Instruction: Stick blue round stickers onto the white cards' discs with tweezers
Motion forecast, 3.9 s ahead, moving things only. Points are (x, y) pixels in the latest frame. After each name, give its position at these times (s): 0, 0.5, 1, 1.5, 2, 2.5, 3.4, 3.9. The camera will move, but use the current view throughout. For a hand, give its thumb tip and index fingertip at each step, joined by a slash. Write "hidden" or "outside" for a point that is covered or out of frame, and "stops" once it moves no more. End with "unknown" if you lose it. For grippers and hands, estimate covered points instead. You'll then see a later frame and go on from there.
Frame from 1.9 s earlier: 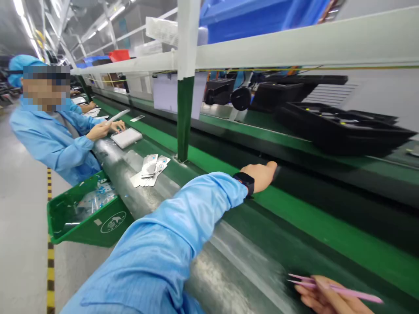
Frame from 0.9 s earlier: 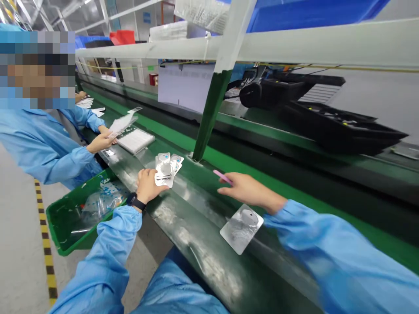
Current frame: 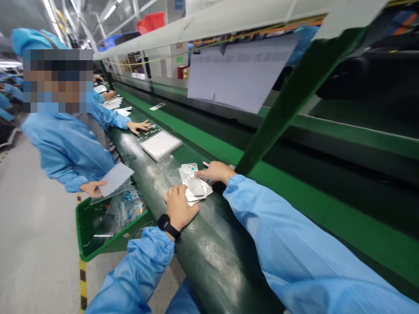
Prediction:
pink tweezers: (206, 164) (199, 170) (197, 170) (208, 177) (214, 189) (224, 194) (244, 203) (227, 202)
stack of white cards: (194, 183) (191, 183) (186, 179) (191, 182) (198, 185) (211, 190) (217, 203) (210, 204)
left hand: (191, 203)/(186, 189) (196, 202)/(185, 189) (189, 201)/(181, 184) (196, 208)/(183, 180) (189, 200)/(185, 177) (189, 203)/(195, 184) (193, 207)/(200, 187) (195, 208)/(199, 192)
right hand: (194, 175)/(202, 174) (196, 184)/(201, 183) (193, 187)/(198, 184) (196, 191)/(198, 186) (202, 200)/(203, 188) unknown

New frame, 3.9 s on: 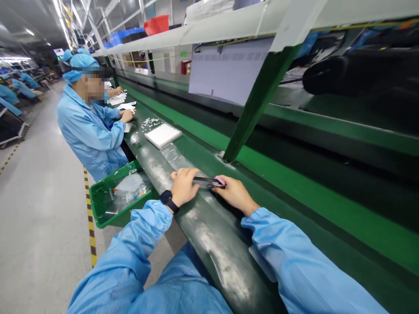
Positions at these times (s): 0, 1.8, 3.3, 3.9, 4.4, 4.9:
pink tweezers: (221, 181) outside outside outside outside outside
stack of white cards: (206, 182) (202, 158) stops
silvery white card with disc: (263, 263) (263, 263) outside outside outside outside
right hand: (214, 190)/(211, 186) outside outside outside outside outside

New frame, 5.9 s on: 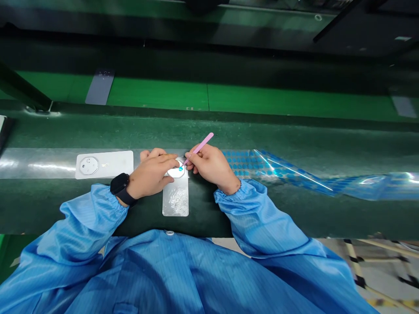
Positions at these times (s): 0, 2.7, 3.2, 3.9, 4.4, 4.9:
pink tweezers: (198, 148) (207, 141) (208, 140) (237, 145) stops
silvery white card with disc: (100, 87) (54, 86) (98, 121) (171, 180) (179, 184) (180, 185)
left hand: (171, 178)/(178, 169) (40, 76)/(34, 78) unknown
right hand: (183, 154)/(187, 159) (200, 139)/(200, 148) (200, 138)/(201, 147) (216, 148)/(224, 152) (214, 151)/(221, 154) (215, 150)/(223, 157)

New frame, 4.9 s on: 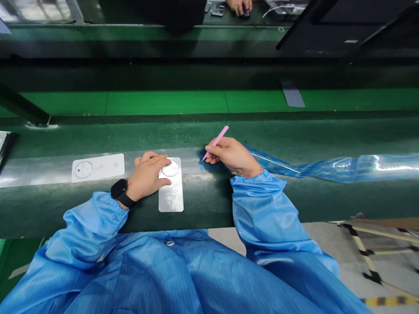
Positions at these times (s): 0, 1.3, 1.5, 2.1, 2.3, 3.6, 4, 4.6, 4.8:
pink tweezers: (215, 143) (190, 148) (189, 149) (196, 145) (195, 145) (199, 141) (201, 142) (219, 142) (216, 139)
white card with disc: (98, 167) (98, 167) (98, 167) (98, 167) (98, 167) (98, 167) (103, 165) (164, 184) (177, 181)
silvery white card with disc: (171, 184) (172, 186) (172, 186) (171, 186) (170, 185) outside outside hidden hidden
left hand: (167, 181)/(170, 166) (169, 184)/(173, 166) (169, 184)/(174, 168) (167, 182)/(173, 172) (166, 182)/(172, 173) outside (100, 178)/(103, 160) (173, 179)/(171, 189) (180, 180)/(184, 188)
right hand: (199, 149)/(206, 154) (177, 155)/(180, 159) (178, 155)/(180, 159) (179, 148)/(185, 153) (179, 147)/(185, 153) (190, 143)/(193, 148) (189, 143)/(193, 149) (201, 149)/(210, 151) (199, 146)/(206, 148)

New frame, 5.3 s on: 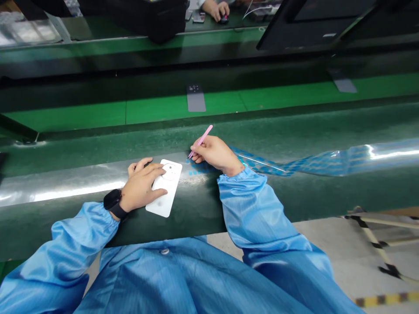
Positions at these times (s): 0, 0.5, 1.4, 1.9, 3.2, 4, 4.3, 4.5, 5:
pink tweezers: (200, 141) (200, 145) (187, 151) (187, 151) (185, 152) (187, 149) (186, 149) (188, 149) (191, 146)
white card with disc: (164, 188) (165, 188) (166, 188) (166, 188) (166, 188) (167, 188) (166, 188) (168, 188) (152, 155)
left hand: (164, 191)/(165, 174) (169, 193)/(165, 176) (171, 193)/(170, 169) (170, 193)/(170, 170) (170, 193)/(169, 175) (167, 190)/(170, 174) (166, 189)/(168, 173) (166, 190)/(168, 175) (147, 143)/(150, 136)
right hand: (188, 149)/(191, 152) (182, 147)/(190, 155) (176, 157)/(178, 162) (174, 157)/(177, 162) (175, 158)/(177, 161) (174, 154)/(177, 159) (171, 154)/(177, 159) (174, 153)/(177, 159) (177, 146)/(183, 155)

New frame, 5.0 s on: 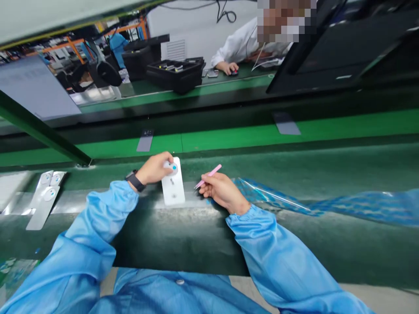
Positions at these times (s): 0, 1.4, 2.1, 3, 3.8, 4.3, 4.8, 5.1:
pink tweezers: (208, 176) (222, 171) (225, 173) (219, 175) (204, 181) stops
white card with disc: (173, 181) (155, 136) stops
silvery white card with disc: (145, 140) (137, 135) (184, 214) stops
left hand: (169, 171)/(172, 164) (128, 138)/(130, 133) (171, 210)/(172, 205) (182, 216)/(183, 193) stops
right hand: (195, 175)/(201, 183) (206, 169)/(212, 176) (211, 178)/(215, 179) (204, 176)/(212, 183) (190, 185)/(195, 190) stops

